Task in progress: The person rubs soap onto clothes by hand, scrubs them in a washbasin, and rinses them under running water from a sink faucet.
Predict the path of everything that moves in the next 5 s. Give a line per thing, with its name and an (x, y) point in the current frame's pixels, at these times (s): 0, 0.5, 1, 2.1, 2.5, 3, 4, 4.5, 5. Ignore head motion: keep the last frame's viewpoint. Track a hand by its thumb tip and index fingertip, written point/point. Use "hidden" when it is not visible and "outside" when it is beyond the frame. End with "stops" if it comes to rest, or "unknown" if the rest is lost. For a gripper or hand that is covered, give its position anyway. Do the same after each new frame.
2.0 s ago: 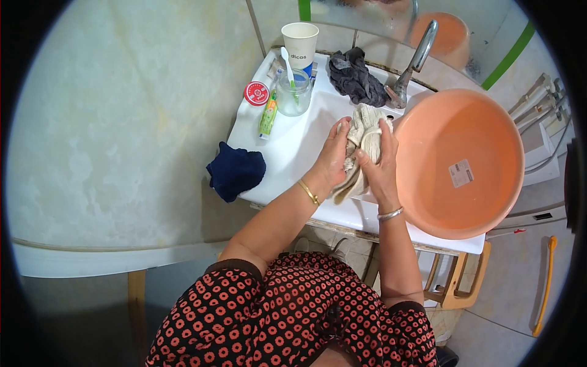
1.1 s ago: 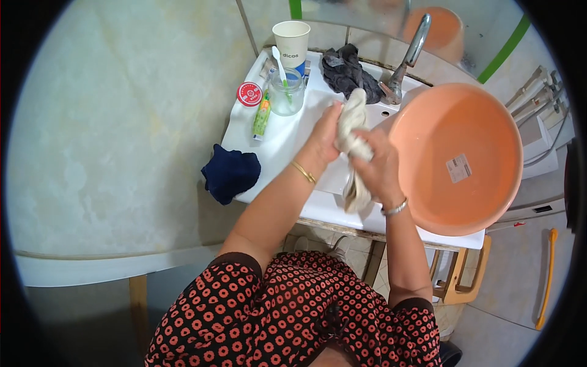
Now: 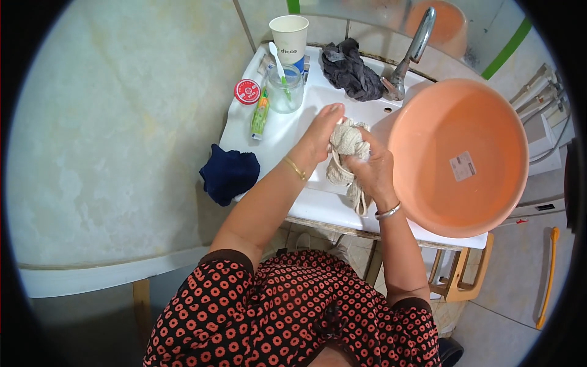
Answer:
cream knitted cloth: (348, 151) (353, 144) (380, 128) (390, 110) (354, 143) (369, 133) (367, 100) (368, 128) (378, 133)
white soap bar: (344, 149) (342, 149) (350, 159) (366, 161) (357, 155) (348, 148) (343, 114) (353, 129) (357, 122)
left hand: (346, 107)/(349, 108) (345, 112)/(358, 112) (349, 122)/(365, 119) (363, 126)/(376, 128) (345, 114)/(360, 116) (336, 115)/(346, 118) (346, 81)/(368, 81) (359, 109)/(362, 96) (357, 105)/(371, 108)
right hand: (355, 149)/(361, 127) (358, 139)/(365, 119) (403, 117)/(394, 107) (388, 120)/(402, 104) (363, 153)/(367, 129) (383, 128)/(388, 111) (379, 103)/(385, 80) (368, 126)/(374, 106) (394, 128)/(395, 110)

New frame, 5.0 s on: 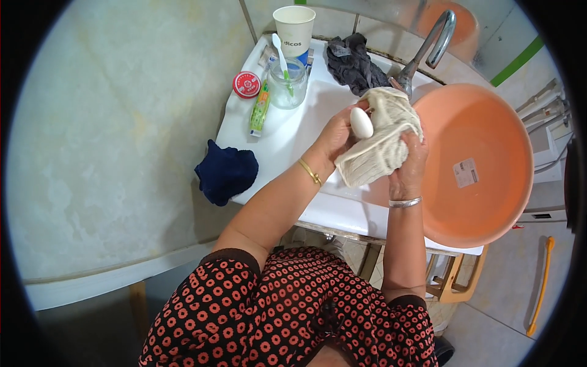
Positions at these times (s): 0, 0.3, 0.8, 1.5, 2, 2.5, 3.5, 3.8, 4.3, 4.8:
cream knitted cloth: (383, 136) (388, 134) (370, 124) (381, 145) (392, 126) (352, 123) (366, 132) (390, 110) (357, 149) (366, 138)
white soap bar: (361, 123) (340, 134) (348, 136) (359, 139) (358, 131) hidden hidden (372, 149) (357, 156) (343, 163)
left hand: (363, 105)/(377, 108) (343, 109)/(366, 116) (363, 123)/(376, 120) (360, 120)/(380, 121) (353, 108)/(366, 102) (329, 107)/(352, 101) (344, 105)/(356, 100) (371, 125)/(377, 105) (341, 115)/(348, 113) (353, 118)/(372, 116)
right hand: (401, 132)/(402, 113) (411, 126)/(393, 110) (374, 140)/(387, 117) (391, 121)/(397, 102) (406, 130)/(387, 116) (359, 156)/(374, 132) (371, 155)/(370, 141) (388, 126)/(386, 119) (377, 159)/(373, 144) (394, 123)/(388, 95)

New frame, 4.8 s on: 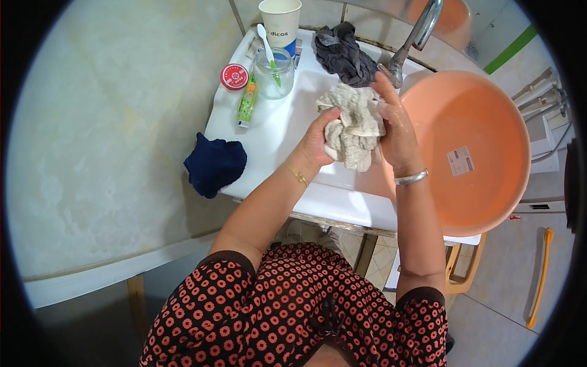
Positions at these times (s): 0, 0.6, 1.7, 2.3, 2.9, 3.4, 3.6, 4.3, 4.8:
cream knitted cloth: (352, 126) (324, 123) (318, 120) (386, 117) (464, 136) (457, 126) (447, 126) (452, 121) (458, 130)
white soap bar: (330, 151) (305, 153) hidden hidden (449, 157) (415, 135) (423, 133) (447, 152) (447, 149)
orange plastic washbasin: (459, 152) (455, 152) (443, 148) (437, 146) (444, 150) stops
left hand: (338, 106)/(359, 103) (304, 108)/(326, 102) (291, 105)/(317, 96) (355, 92)/(386, 82) (463, 105)/(475, 115) (427, 120)/(420, 107) (433, 110)/(432, 103) (453, 116)/(458, 117) (451, 132)/(457, 123)
right hand: (380, 108)/(374, 81) (520, 173)/(529, 165) (515, 175)/(512, 159) (496, 187)/(493, 174) (465, 145)/(472, 127) (470, 103)/(463, 95) (462, 132)/(456, 116) (456, 120)/(457, 113) (457, 122)/(463, 117)

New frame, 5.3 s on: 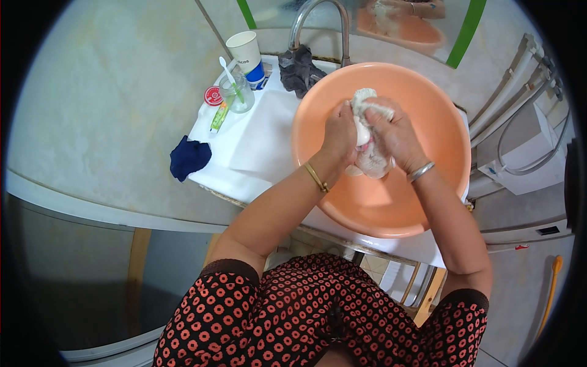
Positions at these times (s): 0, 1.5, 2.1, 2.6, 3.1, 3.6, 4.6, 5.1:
cream knitted cloth: (371, 138) (371, 160) (380, 141) (381, 159) (380, 170) (381, 153) (383, 144) (378, 145)
white soap bar: (361, 132) (378, 124) (403, 117) (406, 115) (398, 129) (363, 122) (359, 124) (350, 115)
left hand: (348, 102)/(364, 105) (367, 113)/(377, 120) (351, 110)/(388, 116) (387, 124)/(382, 100) (378, 136)/(370, 108) (371, 136)/(372, 126) (341, 108)/(363, 118) (329, 104)/(348, 108)
right hand: (372, 111)/(367, 108) (367, 123)/(374, 103) (404, 108)/(401, 93) (399, 117)/(396, 106) (398, 111)/(389, 110) (414, 97)/(399, 98) (423, 93)/(403, 97) (361, 176)/(359, 166)

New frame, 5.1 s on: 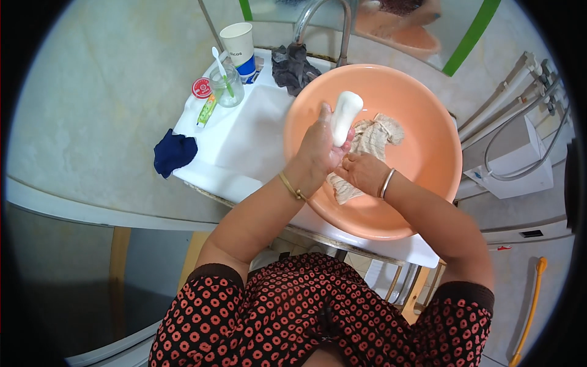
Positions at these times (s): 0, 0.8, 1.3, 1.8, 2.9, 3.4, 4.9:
cream knitted cloth: (369, 147) (369, 155) (363, 150) (373, 164) (367, 175) (360, 165) (368, 168)
white soap bar: (345, 117) (341, 119) (353, 129) (364, 138) (365, 152) (353, 146) (388, 133)
left hand: (324, 104)/(342, 109) (330, 107)/(341, 112) (359, 129)/(367, 125) (366, 143)/(368, 127) (360, 125)/(371, 125) (352, 120)/(358, 118) (381, 155)/(388, 142)
right hand: (350, 177)/(348, 167) (370, 168)/(365, 158) (376, 140)/(370, 127) (381, 115)/(385, 114) (367, 138)/(363, 127) (366, 138)/(359, 128) (400, 128)/(401, 126)

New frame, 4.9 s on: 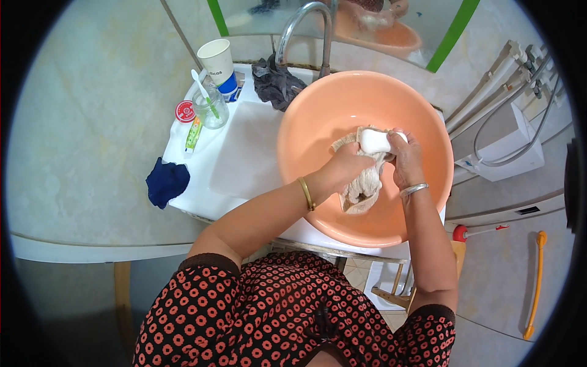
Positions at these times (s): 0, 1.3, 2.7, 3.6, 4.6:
cream knitted cloth: (363, 176) (361, 174) hidden (336, 167) (336, 167)
white soap bar: (380, 141) (393, 148) hidden (242, 90) (242, 90)
dark grey cloth: (275, 83) (275, 83) (275, 83) (276, 82) (369, 140)
left hand: (375, 163)/(379, 148) (366, 134)/(376, 136) (206, 189)/(216, 186) (285, 94)/(273, 100) (359, 138)/(359, 87)
right hand: (390, 133)/(391, 131) (403, 143)/(403, 136) (264, 76)/(265, 68) (359, 133)/(358, 134) (385, 131)/(352, 124)

